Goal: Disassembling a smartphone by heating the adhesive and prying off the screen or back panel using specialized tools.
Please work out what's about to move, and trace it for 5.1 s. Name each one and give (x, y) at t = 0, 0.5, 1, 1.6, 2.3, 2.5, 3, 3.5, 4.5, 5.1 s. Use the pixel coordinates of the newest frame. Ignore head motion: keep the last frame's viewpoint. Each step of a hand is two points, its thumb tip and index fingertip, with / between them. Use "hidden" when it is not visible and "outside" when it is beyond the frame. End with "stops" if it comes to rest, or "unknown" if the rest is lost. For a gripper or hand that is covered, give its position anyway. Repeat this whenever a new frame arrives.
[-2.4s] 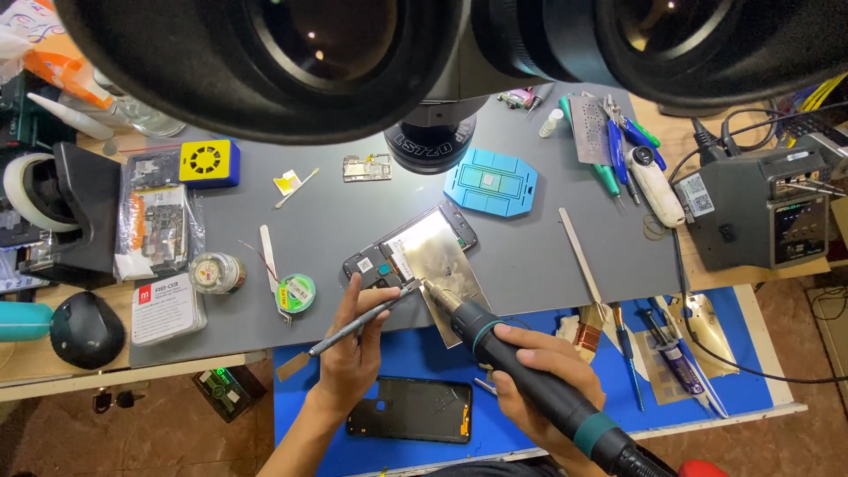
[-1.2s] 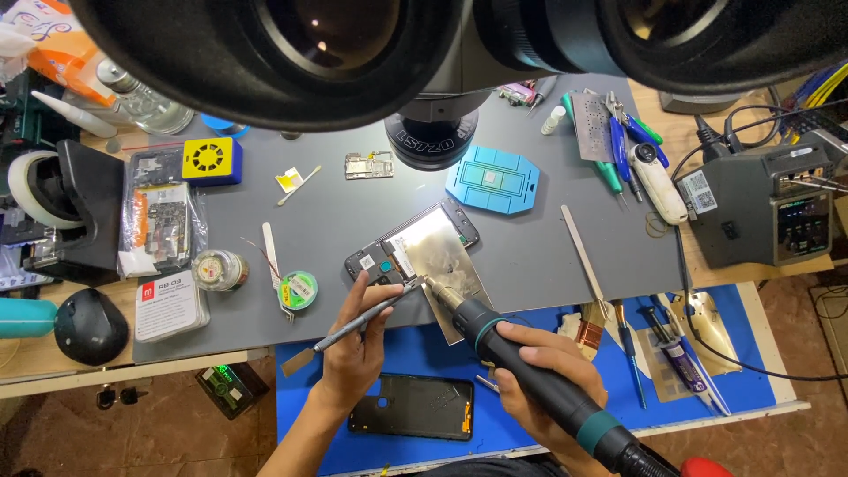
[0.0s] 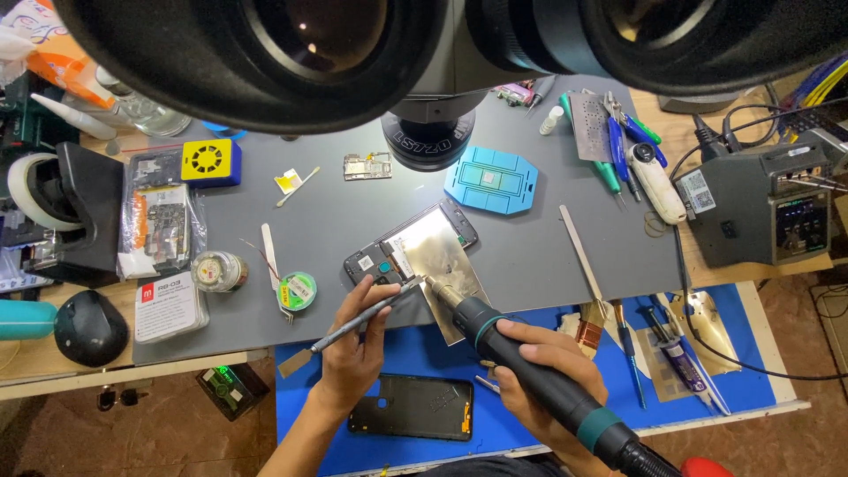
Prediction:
left hand: (385, 313)/(370, 281) (386, 314)/(369, 282) (387, 313)/(372, 280) (386, 313)/(371, 280) (386, 314)/(371, 282) (387, 313)/(372, 282) (389, 315)/(379, 289) (389, 315)/(386, 301) stops

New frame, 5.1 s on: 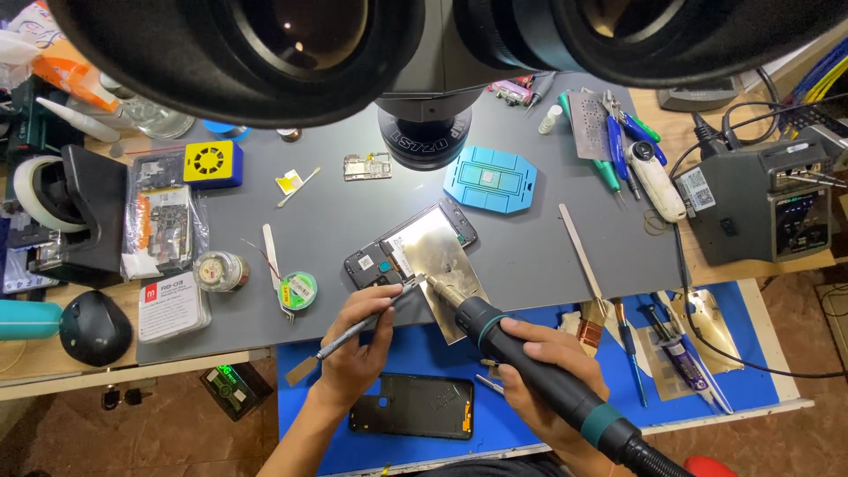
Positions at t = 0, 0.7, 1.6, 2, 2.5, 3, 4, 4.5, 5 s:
black and teal hot air gun: (539, 371) (543, 369) (550, 373) (552, 376) (567, 370) outside outside stops
grey metal pry tool: (362, 323) (367, 324) (369, 327) (368, 327) (365, 326) (361, 323) (361, 333) (363, 328) (443, 391)
left hand: (391, 315)/(389, 304) (396, 315)/(391, 304) (400, 321)/(398, 309) (399, 321)/(394, 310) (396, 321)/(393, 310) (392, 315)/(390, 307) (399, 324)/(397, 312) (394, 321)/(397, 308) (467, 372)/(452, 354)
right hand: (503, 372)/(533, 349) (505, 371)/(535, 346) (512, 372)/(541, 351) (512, 377)/(544, 353) (525, 369)/(559, 345) (819, 248)/outside outside (767, 48)/(809, 10) (450, 368)/(444, 337)

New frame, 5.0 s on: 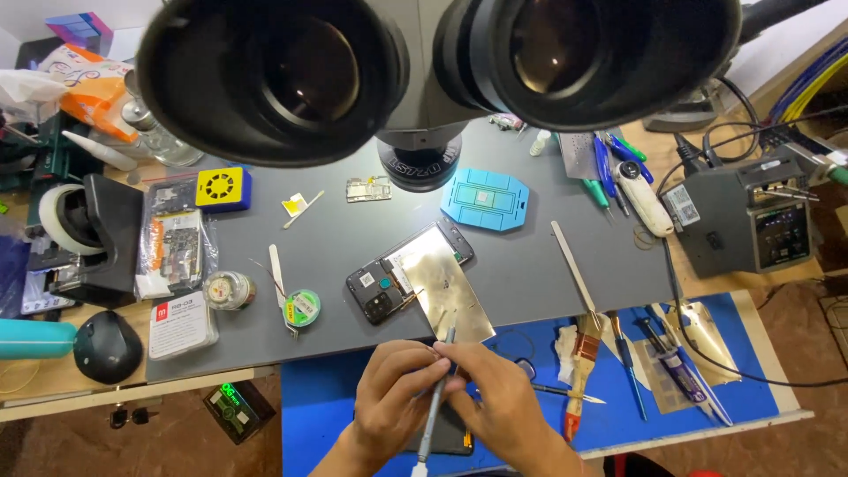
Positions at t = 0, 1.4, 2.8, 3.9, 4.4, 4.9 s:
grey metal pry tool: (436, 400) (529, 365) (483, 358) (480, 353) stops
left hand: (459, 380)/(444, 362) (429, 336)/(425, 320) (409, 302)/(403, 297) (412, 302)/(405, 296) (411, 305)/(411, 293) (403, 304)/(401, 295)
right hand: (443, 379)/(437, 347) (499, 342)/(495, 323) (458, 341)/(456, 320) (455, 336)/(455, 315) (448, 336)/(446, 319) (452, 336)/(448, 317)

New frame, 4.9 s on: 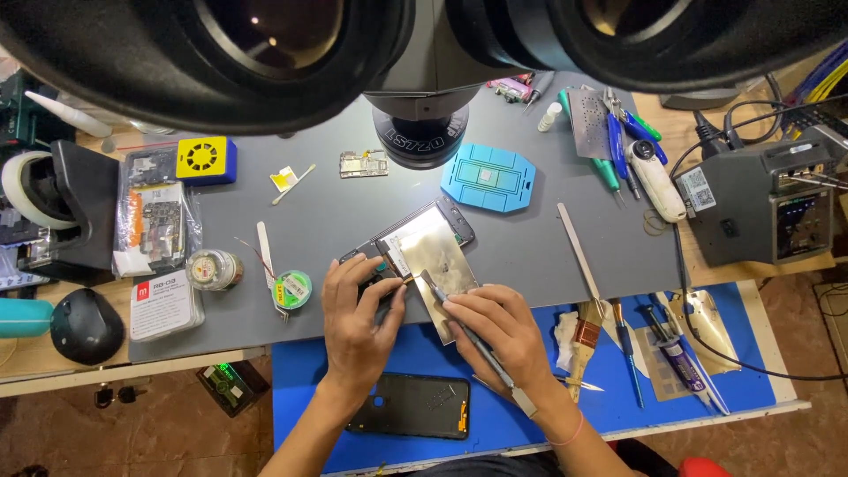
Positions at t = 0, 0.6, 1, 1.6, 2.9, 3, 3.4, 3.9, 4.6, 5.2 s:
grey metal pry tool: (476, 341) (483, 339) (488, 339) (521, 335) (554, 247) stops
left hand: (400, 289)/(398, 279) (405, 287)/(402, 280) (407, 285)/(404, 281) (409, 283)/(403, 280) (396, 293)/(396, 279) (395, 294)/(394, 278) (390, 291)/(392, 278) (385, 294)/(389, 282) stops
right hand: (451, 324)/(447, 304) (456, 323)/(455, 302) (463, 319)/(459, 305) (494, 310)/(495, 288) (602, 272)/(593, 239) (616, 269)/(616, 240) (628, 276)/(618, 248) (622, 341)/(632, 327) (511, 391)/(514, 382) (696, 272)/(691, 255)

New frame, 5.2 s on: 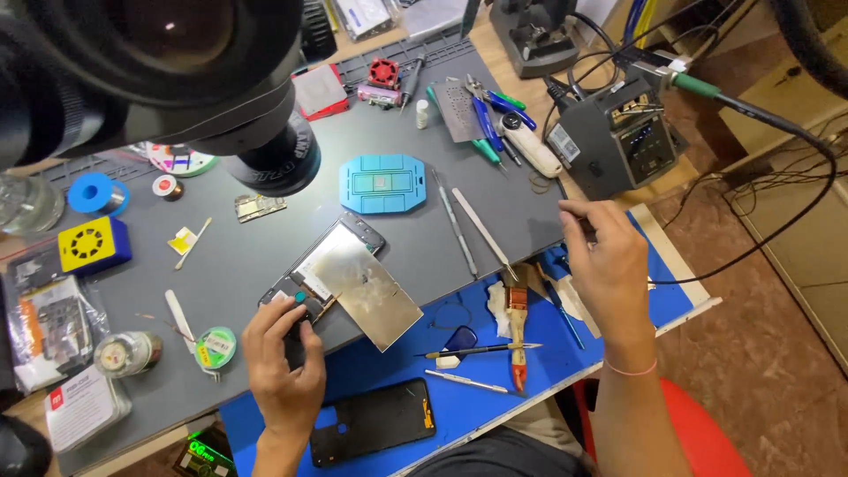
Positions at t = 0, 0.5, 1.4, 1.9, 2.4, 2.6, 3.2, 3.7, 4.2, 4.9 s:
cotton swab: (193, 244) (190, 242) (366, 288) (371, 310) (237, 297) (88, 278) hidden hidden (279, 250) (353, 301)
left hand: (304, 324)/(300, 309) (200, 242)/(194, 237) (356, 304)/(361, 290) (371, 329)/(359, 288) (220, 327)/(207, 314) (166, 342)/(153, 328) (158, 357)/(140, 342) (150, 357)/(136, 344) (186, 346)/(177, 338) (333, 309)/(328, 305)
right hand: (569, 218)/(561, 204) (457, 238)/(452, 228) (380, 312)/(371, 275) (375, 315)/(377, 319) (265, 304)/(240, 292) (110, 279)/(101, 275) outside outside (287, 252)/(277, 247) (358, 302)/(352, 295)

